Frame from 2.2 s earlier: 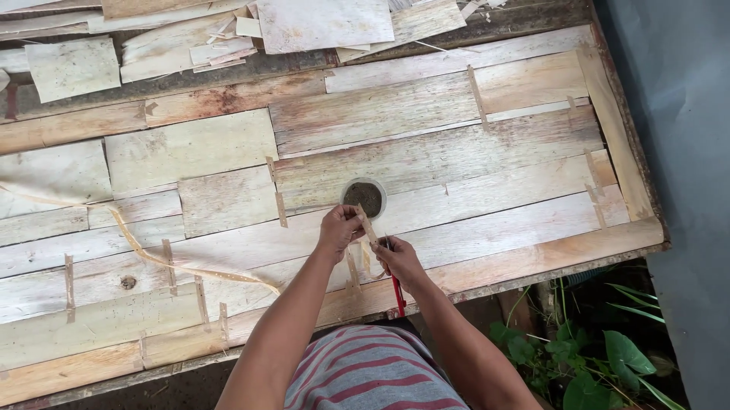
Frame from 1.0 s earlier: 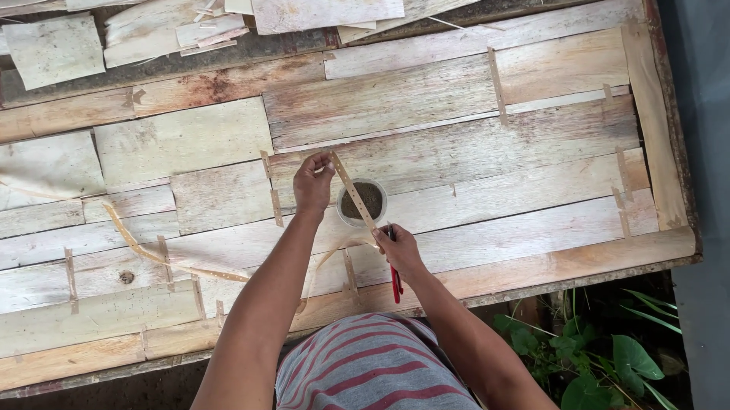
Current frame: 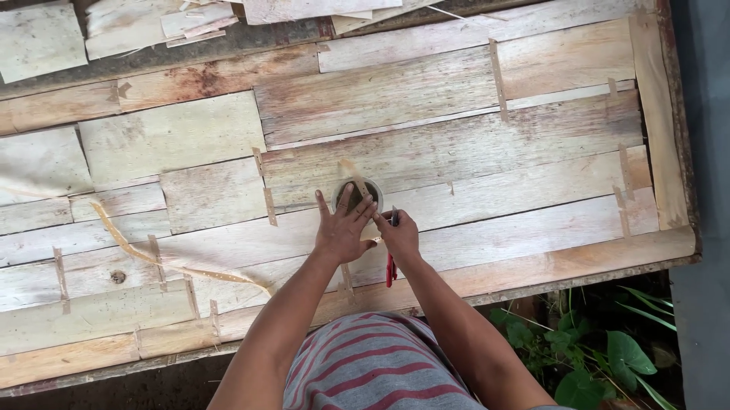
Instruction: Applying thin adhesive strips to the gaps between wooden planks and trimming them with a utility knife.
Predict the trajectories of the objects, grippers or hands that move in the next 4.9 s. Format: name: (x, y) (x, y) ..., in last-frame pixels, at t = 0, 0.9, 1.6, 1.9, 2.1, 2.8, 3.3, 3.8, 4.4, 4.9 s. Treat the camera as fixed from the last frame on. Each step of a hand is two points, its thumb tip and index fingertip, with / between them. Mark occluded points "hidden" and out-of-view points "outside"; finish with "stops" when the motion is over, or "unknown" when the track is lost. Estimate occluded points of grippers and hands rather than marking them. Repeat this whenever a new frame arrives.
red utility knife: (390, 262) (415, 292) (365, 303) (303, 288) (250, 265) (253, 159) (264, 164) (257, 137) (236, 150) (224, 109)
long tan perforated adhesive tape strip: (363, 191) (382, 220) (340, 247) (278, 227) (234, 201) (258, 107) (270, 115) (244, 117) (241, 93) (225, 63)
left hand: (377, 244)/(375, 205) (375, 246)/(374, 203) (319, 204)/(320, 201) (249, 181)/(256, 174) (239, 160)/(238, 142) (262, 108)/(252, 80) (265, 110)/(255, 82) (262, 112)/(259, 86) (256, 111)/(252, 81) (262, 114)/(234, 72)
right hand: (375, 215)/(382, 220) (396, 243)/(398, 251) (354, 260)/(352, 260) (299, 244)/(299, 245) (256, 216)/(258, 220) (282, 121)/(272, 122) (292, 126)/(285, 129) (276, 95)/(270, 97) (249, 112)/(250, 116) (230, 72)/(233, 74)

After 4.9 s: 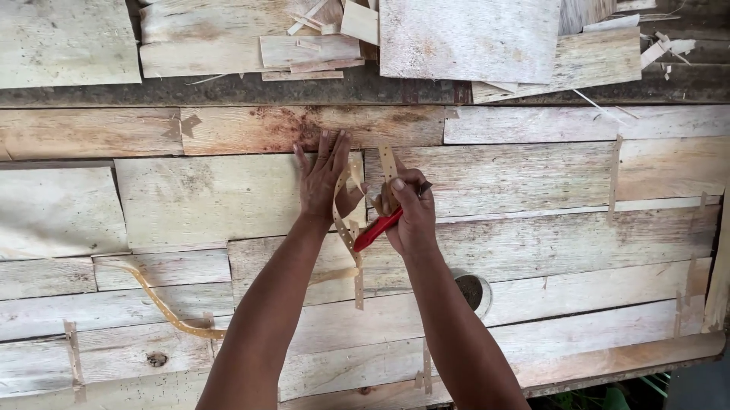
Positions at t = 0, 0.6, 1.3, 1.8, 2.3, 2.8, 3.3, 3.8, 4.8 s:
red utility knife: (379, 227) (371, 263) (391, 284) (376, 292) (385, 289) (386, 314) (387, 307) (385, 314) (380, 306)
long tan perforated adhesive tape strip: (388, 166) (369, 192) (399, 207) (359, 237) (386, 231) (387, 248) (373, 233) (372, 234) (374, 210)
left hand: (368, 187)/(349, 137) (360, 182)/(350, 133) (367, 241)/(375, 232) (325, 395)/(334, 372) (333, 395)/(341, 375) (364, 215)/(382, 225) (363, 180)/(364, 168) (368, 190)/(372, 181) (361, 165)/(361, 162)
right hand: (394, 181)/(396, 183) (381, 215)/(384, 221) (419, 232)/(417, 235) (385, 246)/(386, 247) (397, 239)/(411, 234) (397, 267)/(400, 251) (398, 264)/(405, 254) (399, 269)/(400, 249) (387, 257)/(396, 252)

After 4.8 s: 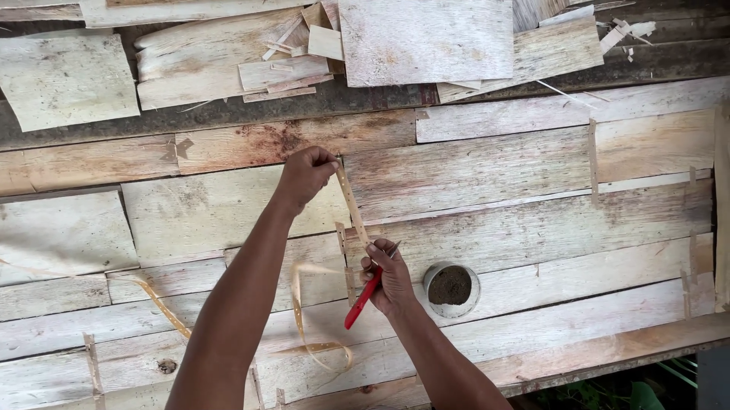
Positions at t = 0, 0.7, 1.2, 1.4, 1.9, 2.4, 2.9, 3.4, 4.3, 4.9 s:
red utility knife: (365, 295) (372, 267) (363, 267) (362, 269) (362, 267) (362, 267) (362, 267) (363, 264) (365, 276) (368, 278)
long tan perforated adhesive tape strip: (352, 205) (353, 185) (348, 188) (347, 188) (347, 188) (345, 188) (344, 189) (343, 189) (345, 194) (348, 195)
left hand: (337, 165)/(336, 162) (345, 150)/(347, 148) (341, 150)/(343, 147) (341, 150)/(341, 147) (336, 145)/(342, 142) (339, 152)/(337, 151) (340, 149)/(336, 151) (337, 150)/(334, 138) (330, 145)/(335, 133) (330, 144)/(335, 131)
right hand: (369, 248)/(377, 243) (359, 219)/(365, 206) (355, 217)/(362, 203) (355, 218)/(361, 202) (354, 221)/(362, 203) (353, 222)/(361, 204) (351, 220)/(361, 204) (351, 220)/(360, 205) (349, 227)/(366, 225) (350, 233)/(364, 237)

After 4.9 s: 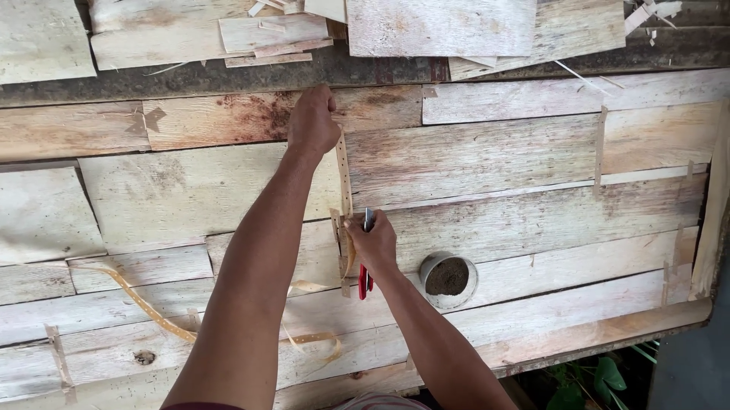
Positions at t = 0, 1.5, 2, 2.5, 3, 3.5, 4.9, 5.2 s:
red utility knife: (364, 269) (364, 255) (369, 263) (365, 277) (383, 292) (420, 250) (364, 207) (367, 203)
long tan perforated adhesive tape strip: (344, 180) (345, 240) (353, 239) (348, 251) (354, 257) (349, 240) stops
left hand: (326, 121)/(333, 107) (379, 174)/(365, 131) (375, 173)/(367, 137) (372, 187)/(358, 150) (351, 234)/(340, 237) (353, 250)/(353, 253) (350, 257)/(350, 272) (349, 257)/(349, 272)
right hand: (346, 221)/(361, 225) (346, 218)/(361, 224) (348, 225)/(365, 228) (350, 236)/(367, 238) (358, 252)/(369, 250) (370, 234)/(366, 230) (361, 216)/(366, 208) (360, 217)/(366, 205)

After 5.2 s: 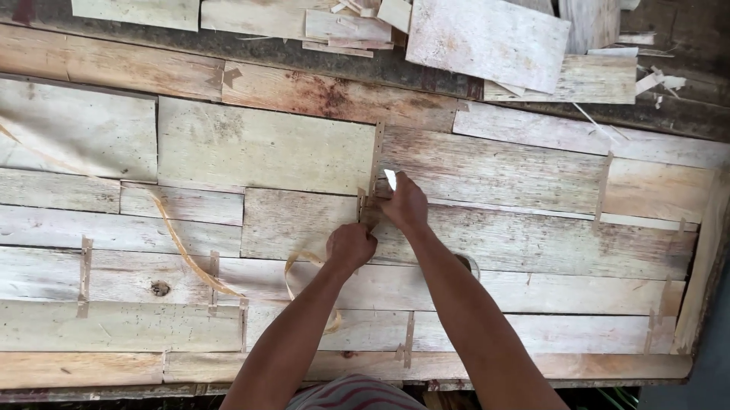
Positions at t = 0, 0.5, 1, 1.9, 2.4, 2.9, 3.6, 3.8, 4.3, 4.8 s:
red utility knife: (392, 188) (397, 198) (399, 210) (373, 150) (374, 164) (369, 198) (373, 255) (396, 330) (429, 357) (440, 404)
long tan perforated adhesive tape strip: (370, 214) (369, 213) (370, 213) (369, 225) (370, 227) (367, 231) (357, 271) (362, 281) (384, 330) (426, 347)
small round plastic cup with dark sponge: (467, 266) (467, 266) (467, 266) (467, 266) (467, 266) (467, 266) (467, 266) (467, 266) (448, 282) (420, 283)
left hand: (367, 234)/(364, 247) (366, 236)/(364, 246) (366, 235)/(363, 245) (367, 237)/(362, 244) (366, 235)/(362, 243) (369, 236)/(365, 242) (366, 281)/(359, 281) (365, 290)/(363, 292) (384, 344)/(380, 323) (430, 346)/(425, 342)
right hand: (384, 199)/(391, 190) (364, 190)/(395, 186) (375, 176)/(398, 175) (355, 152)/(376, 116) (359, 161)/(382, 129) (357, 195)/(376, 165) (360, 259)/(371, 236) (383, 285)/(392, 277) (431, 310)/(437, 300) (434, 354)/(425, 349)

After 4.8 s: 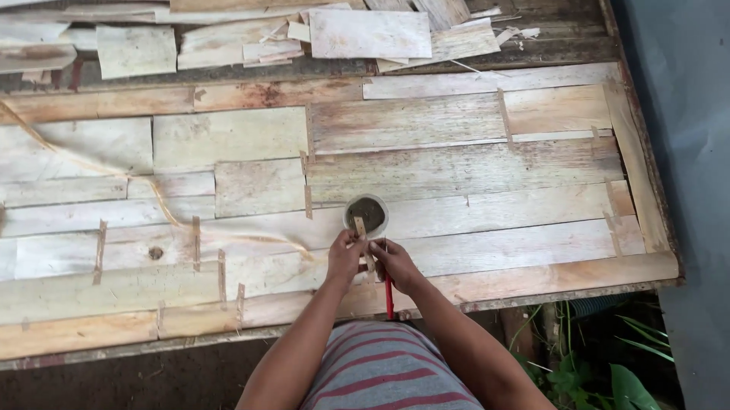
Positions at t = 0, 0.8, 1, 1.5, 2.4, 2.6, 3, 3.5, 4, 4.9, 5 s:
red utility knife: (389, 293) (402, 284) (406, 276) (413, 269) (403, 195) (384, 159) (368, 148) (368, 144) (370, 142) (422, 112) (418, 109)
long tan perforated adhesive tape strip: (364, 241) (375, 232) (375, 220) (381, 220) (396, 143) (381, 107) (365, 105) (363, 107) (364, 110) (369, 118) (369, 121)
left hand: (364, 235)/(363, 239) (354, 227)/(355, 226) (354, 228)/(354, 222) (384, 247)/(380, 214) (387, 190)/(368, 158) (354, 145)/(347, 120) (349, 109)/(356, 90) (356, 106)/(366, 94) (360, 115)/(369, 98) (357, 132)/(364, 110) (357, 133)/(361, 113)
right hand: (370, 243)/(366, 248) (381, 240)/(383, 247) (382, 232)/(385, 238) (389, 226)/(394, 236) (400, 150)/(394, 158) (383, 112)/(378, 121) (367, 111)/(366, 117) (362, 110)/(362, 116) (364, 107)/(364, 116) (379, 103)/(382, 105) (377, 106)/(379, 106)

